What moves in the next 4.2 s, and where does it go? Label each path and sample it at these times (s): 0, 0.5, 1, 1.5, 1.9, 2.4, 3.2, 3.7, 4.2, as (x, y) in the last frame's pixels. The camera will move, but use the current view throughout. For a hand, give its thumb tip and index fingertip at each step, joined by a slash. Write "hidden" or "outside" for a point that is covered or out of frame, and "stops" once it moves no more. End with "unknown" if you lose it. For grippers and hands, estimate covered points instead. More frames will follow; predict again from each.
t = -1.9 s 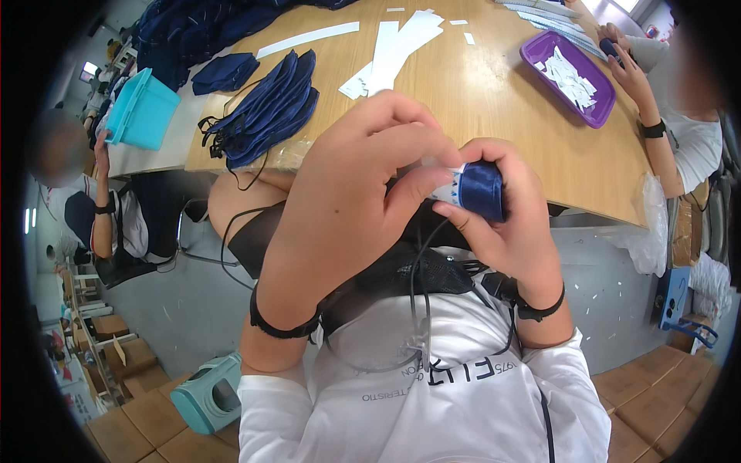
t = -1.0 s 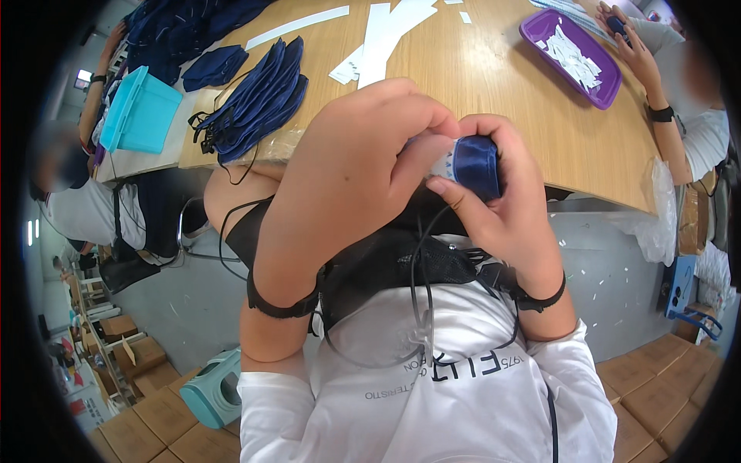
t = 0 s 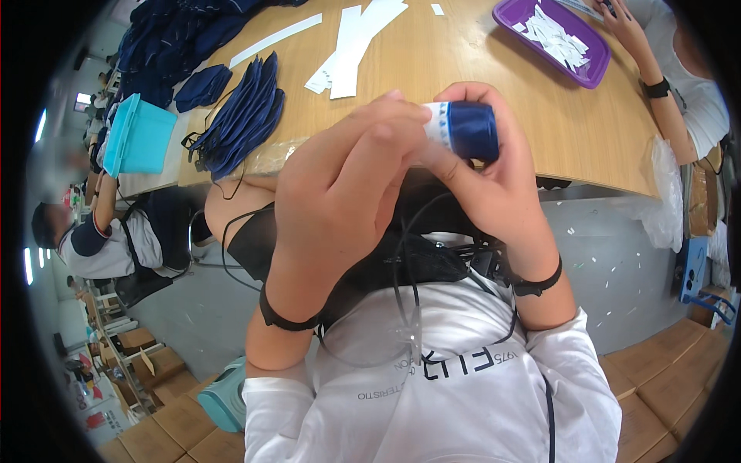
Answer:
rolled navy bundle with white label: (446, 127) (389, 105) (373, 116) (389, 120) (406, 120) (436, 118) (544, 16) (544, 16) (550, 23)
left hand: (408, 138)/(401, 139) (370, 115)/(381, 128) (424, 121)/(415, 129) (401, 121)/(410, 126) (409, 127)/(414, 135) (408, 132)/(403, 145) (241, 234)/(259, 238) (309, 225)/(306, 234) (275, 214)/(278, 226)
right hand: (412, 146)/(436, 109) (464, 92)/(445, 88) (443, 141)/(417, 78) (436, 140)/(411, 85) (428, 148)/(416, 86) (431, 136)/(419, 90) (558, 122)/(548, 73) (564, 32)/outside (554, 35)/(545, 17)

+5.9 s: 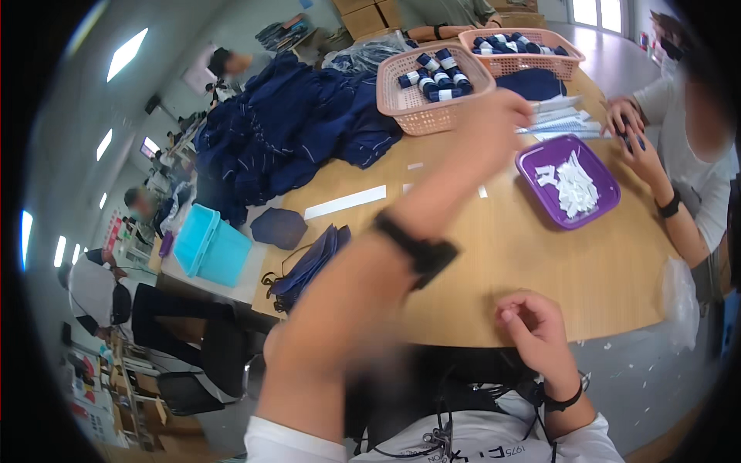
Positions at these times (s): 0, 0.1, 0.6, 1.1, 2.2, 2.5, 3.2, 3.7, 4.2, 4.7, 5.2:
bunch of navy socks: hidden hidden (279, 111) (291, 101) (326, 190) (328, 177) (469, 225) (473, 183) (465, 180) stops
navy sock: hidden hidden hidden hidden hidden hidden hidden hidden hidden (470, 301) (434, 341)
long white paper strip: (345, 201) (345, 201) (345, 201) (345, 201) (345, 201) (361, 206) (335, 194) stops
left hand: (517, 122)/(528, 116) (546, 148)/(569, 143) (287, 118)/(260, 85) (273, 104)/(272, 84) (313, 211)/(332, 160) (316, 183)/(327, 155) (442, 183)/(456, 160) (471, 213)/(496, 189) (488, 174)/(481, 163) (446, 306)/(421, 229) (416, 344)/(410, 275)
right hand: (502, 322)/(499, 315) (502, 317)/(499, 311) (547, 310)/(533, 305) (548, 314)/(535, 310) (556, 302)/(544, 303) (557, 303)/(544, 298) (540, 294)/(530, 284) (536, 287)/(527, 279) (502, 287)/(494, 280) (482, 375)/(505, 293) (463, 382)/(439, 365)

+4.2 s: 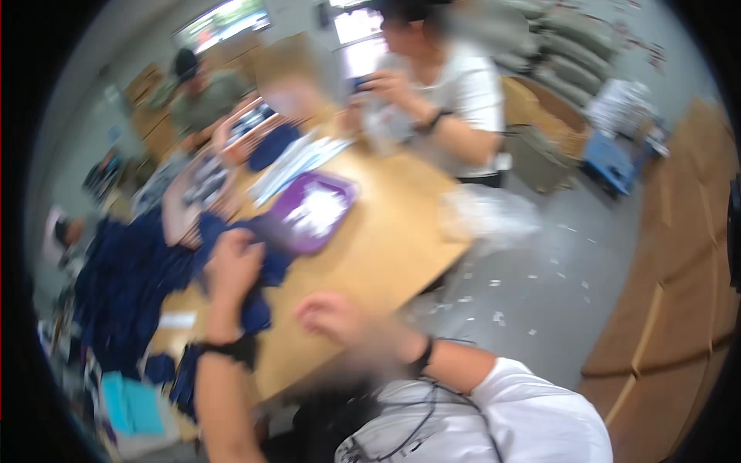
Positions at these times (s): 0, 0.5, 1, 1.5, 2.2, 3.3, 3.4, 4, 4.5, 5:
navy sock: hidden (256, 349) (248, 392) (247, 378) (225, 368) stops
navy sock: hidden hidden hidden hidden (245, 306) (320, 358) (301, 329) (306, 317) (309, 420) (291, 408)
left hand: (244, 248)/(238, 242) (232, 360)/(195, 320) (241, 396)/(221, 353) (206, 361)/(202, 353) (231, 306)/(223, 282) (287, 371)/(278, 367) (233, 331)/(241, 323) (278, 375)/(256, 344) (329, 451)/(279, 403) (300, 434)/(260, 414)
right hand: (300, 322)/(292, 320) (300, 392)/(276, 328) (288, 404)/(263, 401) (264, 371)/(246, 341) (292, 359)/(276, 356) (344, 370)/(300, 341) (336, 398)/(288, 366) (304, 359)/(305, 344) (321, 413)/(303, 398) (269, 394)/(268, 401)

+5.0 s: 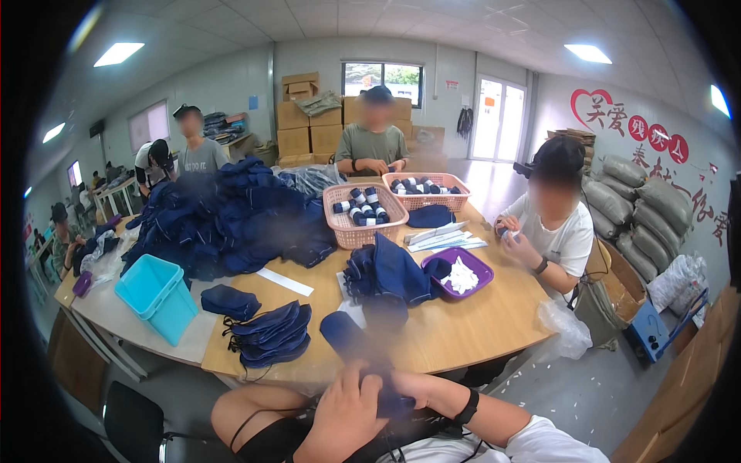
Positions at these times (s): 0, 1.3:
navy sock: (388, 394) (362, 349)
left hand: (385, 415)/(378, 380) (329, 302)/(321, 291)
right hand: (365, 378)/(352, 384) (389, 370)/(380, 341)

